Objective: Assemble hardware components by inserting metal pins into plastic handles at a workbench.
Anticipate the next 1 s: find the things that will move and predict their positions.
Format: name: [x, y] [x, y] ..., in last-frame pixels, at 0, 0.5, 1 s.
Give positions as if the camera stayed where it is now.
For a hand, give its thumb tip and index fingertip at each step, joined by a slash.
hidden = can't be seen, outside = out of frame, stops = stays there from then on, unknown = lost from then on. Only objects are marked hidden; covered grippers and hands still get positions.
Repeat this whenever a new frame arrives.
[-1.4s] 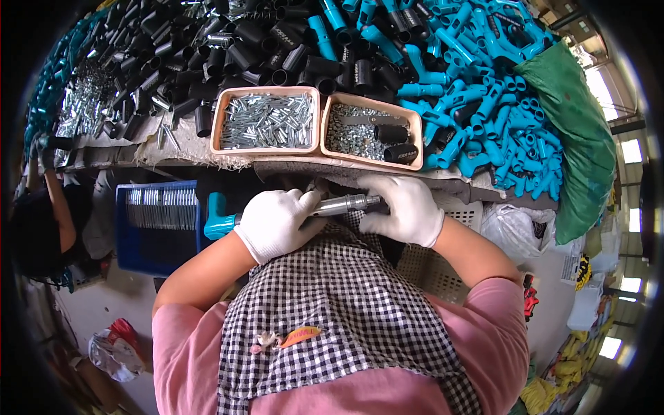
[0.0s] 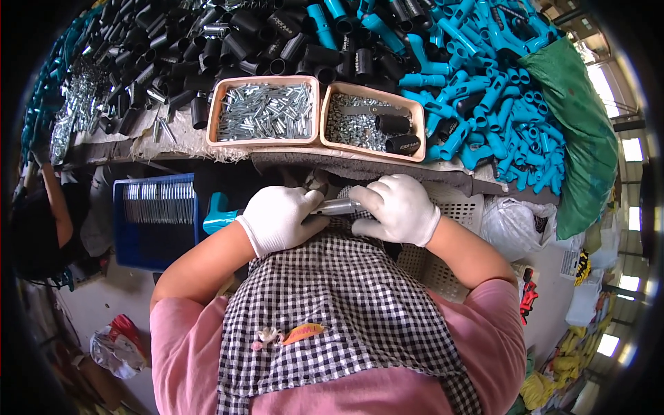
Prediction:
teal plastic handle with metal tube: [299, 212] [274, 185] [342, 192]
left hand: [320, 224]/[313, 204] [285, 188]/[277, 173] [333, 183]/[342, 184]
right hand: [354, 222]/[362, 199] [353, 176]/[340, 198] [348, 198]/[344, 198]

